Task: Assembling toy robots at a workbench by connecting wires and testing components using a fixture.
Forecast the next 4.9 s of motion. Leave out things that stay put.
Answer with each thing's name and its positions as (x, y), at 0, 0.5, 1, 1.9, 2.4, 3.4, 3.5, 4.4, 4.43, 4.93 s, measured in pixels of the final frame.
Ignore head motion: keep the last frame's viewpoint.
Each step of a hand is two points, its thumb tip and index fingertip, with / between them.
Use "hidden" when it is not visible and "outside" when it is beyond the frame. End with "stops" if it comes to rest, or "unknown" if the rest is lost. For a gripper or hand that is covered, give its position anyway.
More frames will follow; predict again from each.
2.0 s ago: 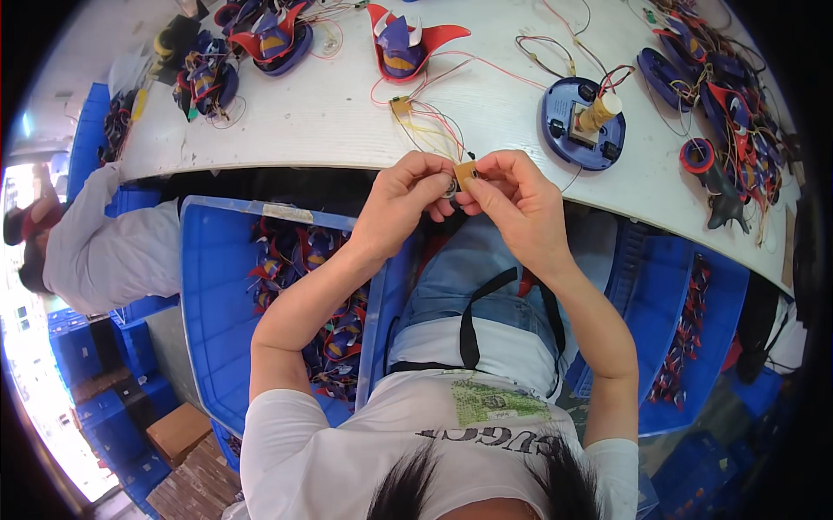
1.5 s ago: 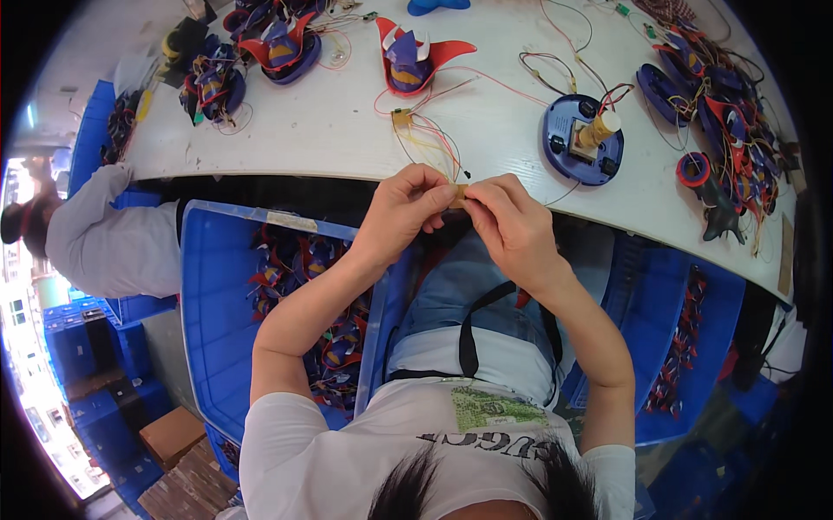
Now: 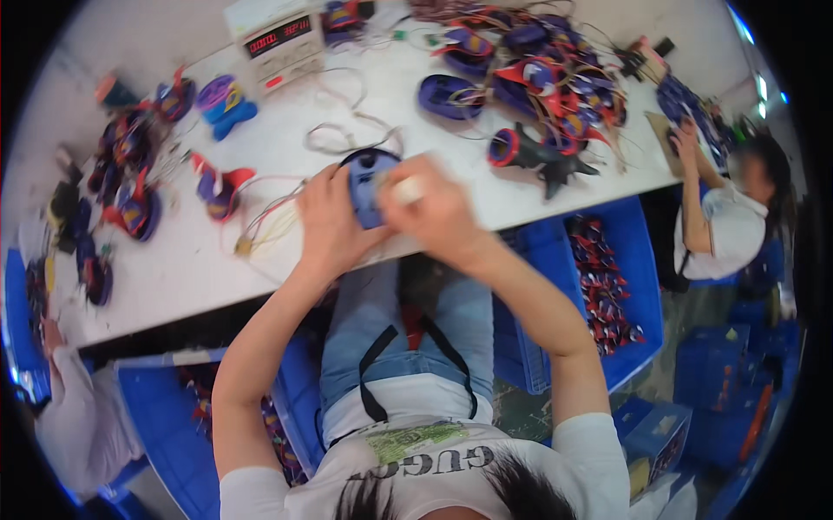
purple toy robot head with red collar: (219, 191) (219, 191) (211, 180) (194, 195) hidden hidden hidden hidden hidden hidden
round purple toy base: (370, 185) (367, 194) (367, 194) (224, 221) hidden hidden hidden hidden hidden hidden
small circuit board with wires: hidden (311, 188) (311, 188) (232, 305) hidden hidden hidden hidden hidden hidden
test fixture with tan cylindrical handle: (398, 192) (428, 164) (453, 142) stops
left hand: (387, 218)/(353, 165) (239, 208)/(192, 191) (236, 196)/(225, 184) (204, 228)/(186, 184) (103, 216)/(98, 217) (549, 78)/(540, 48) (553, 73)/(546, 51) (577, 66)/(591, 68) (578, 65)/(592, 67) outside
right hand: (394, 198)/(397, 180) (371, 202)/(369, 160) (248, 234)/(245, 224) (266, 187)/(265, 153) (298, 258)/(294, 238) (595, 179)/(594, 165) (609, 175)/(608, 166) (610, 84)/(614, 92) (613, 82)/(617, 91) (734, 93)/(726, 92)

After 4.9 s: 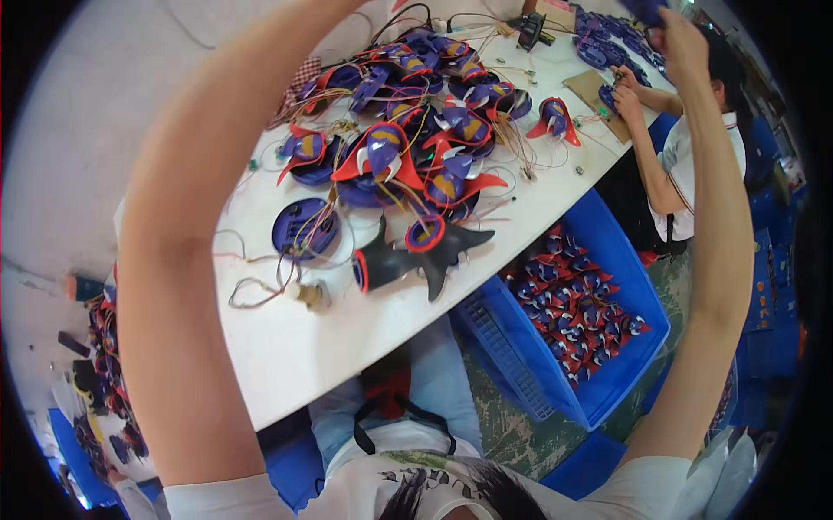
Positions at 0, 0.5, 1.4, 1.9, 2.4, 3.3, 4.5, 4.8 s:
test fixture with tan cylindrical handle: (312, 295) (312, 295) (312, 295) (312, 295) (256, 361) (262, 376) stops
purple toy robot head with red collar: hidden hidden (199, 336) (193, 339) (184, 356) stops
round purple toy base: (643, 10) hidden (286, 341) (283, 346) (277, 352) (275, 366) stops

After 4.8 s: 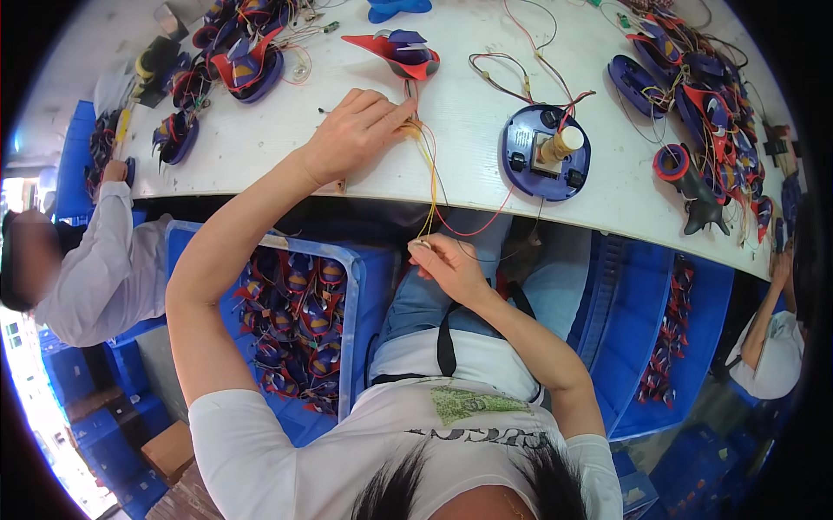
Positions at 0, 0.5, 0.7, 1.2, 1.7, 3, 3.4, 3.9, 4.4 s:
small circuit board with wires: (340, 185) (346, 181) (352, 187) (377, 191) (376, 192) (390, 191) (387, 183) (347, 179) (347, 179)
left hand: (400, 129)/(413, 104) (340, 179)/(341, 169) (345, 179)/(346, 174) (368, 182)/(370, 166) (361, 186)/(355, 178) (386, 179)/(381, 178) (380, 173)/(378, 165) (509, 180)/(506, 101) (547, 196)/(534, 102)
right hand: (417, 252)/(411, 249) (430, 248)/(419, 237) (427, 245)/(416, 238) (398, 216)/(397, 208) (401, 204)/(409, 199) (401, 200)/(399, 183) (397, 196)/(398, 167) (516, 296)/(522, 249) (563, 149)/(573, 136)

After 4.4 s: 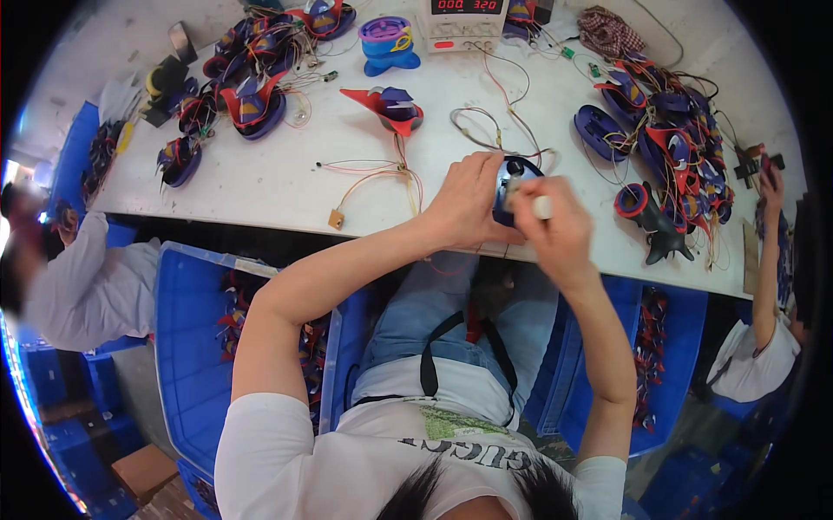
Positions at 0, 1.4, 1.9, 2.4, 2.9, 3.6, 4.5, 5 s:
test fixture with tan cylindrical handle: (528, 204) (582, 161) stops
purple toy robot head with red collar: (393, 108) (491, 157) (252, 197) (215, 390) hidden hidden hidden hidden
round purple toy base: (517, 188) (507, 214) (318, 229) (252, 407) hidden hidden hidden hidden
small circuit board with wires: (336, 218) (449, 223) (258, 287) hidden hidden hidden hidden hidden
purple toy robot head with red collar: hidden hidden hidden hidden (637, 108) (646, 92) outside (494, 43)
round purple toy base: hidden hidden hidden hidden hidden (632, 114) (694, 69) (642, 194)
left hand: (514, 238)/(505, 154) (497, 193)/(483, 128) (286, 221)/(302, 191) (234, 403)/(232, 394) (210, 386)/(201, 391) (617, 104)/(637, 80) (640, 12)/outside (413, 26)/(501, 3)
right hand: (526, 195)/(535, 184) (544, 183)/(556, 185) (338, 184)/(339, 146) (342, 253)/(336, 221) (510, 272)/(515, 249) (685, 153)/(681, 148) (702, 87)/(700, 84) (612, 273)/(635, 262)

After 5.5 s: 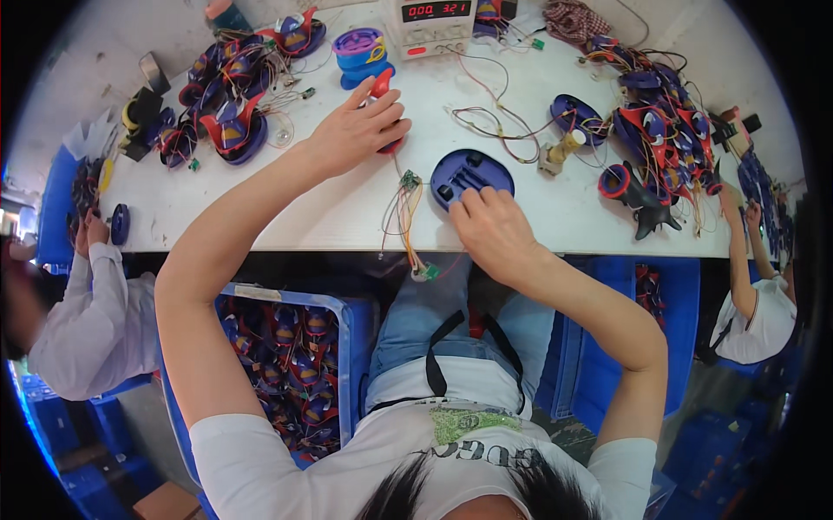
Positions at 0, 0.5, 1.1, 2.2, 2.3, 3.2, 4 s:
test fixture with tan cylindrical handle: (561, 151) (561, 151) (517, 169) (488, 186) stops
purple toy robot head with red collar: (383, 114) (393, 126) (392, 138) stops
small green circuit board with wires: (428, 272) (428, 272) (428, 272) (493, 265) (494, 263) (448, 290) (451, 287)
left hand: (377, 131)/(400, 123) (391, 155)/(411, 128) (448, 168)/(441, 160) (479, 267)/(489, 251) (478, 268)/(491, 250) (441, 302)/(446, 282) (418, 202)/(418, 191)
right hand: (466, 221)/(466, 214) (549, 191)/(546, 167) (518, 171)/(518, 155) (495, 290)/(504, 265) (492, 283)/(502, 260) (464, 294)/(463, 284) (429, 288)/(435, 253)

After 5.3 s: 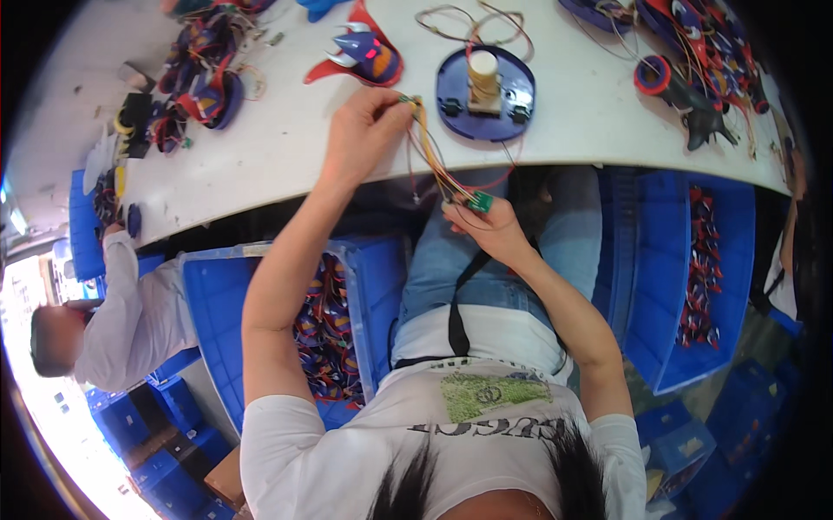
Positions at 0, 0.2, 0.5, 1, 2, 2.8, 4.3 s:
test fixture with tan cylindrical handle: (483, 82) (483, 82) (483, 82) (483, 82) (483, 82) (483, 82) (571, 19)
small green circuit board with wires: (480, 201) (481, 202) (480, 201) (480, 203) (476, 202) (447, 212) (469, 215)
left hand: (404, 108)/(403, 103) (406, 110)/(405, 108) (406, 110)/(405, 108) (407, 111)/(405, 106) (412, 147)/(412, 124) (436, 226)/(448, 202) (489, 136)/(436, 58)
right hand: (451, 213)/(444, 206) (451, 211)/(445, 205) (454, 209)/(447, 206) (454, 210)/(447, 205) (479, 221)/(479, 202) (498, 232)/(495, 219) (555, 19)/(560, 8)

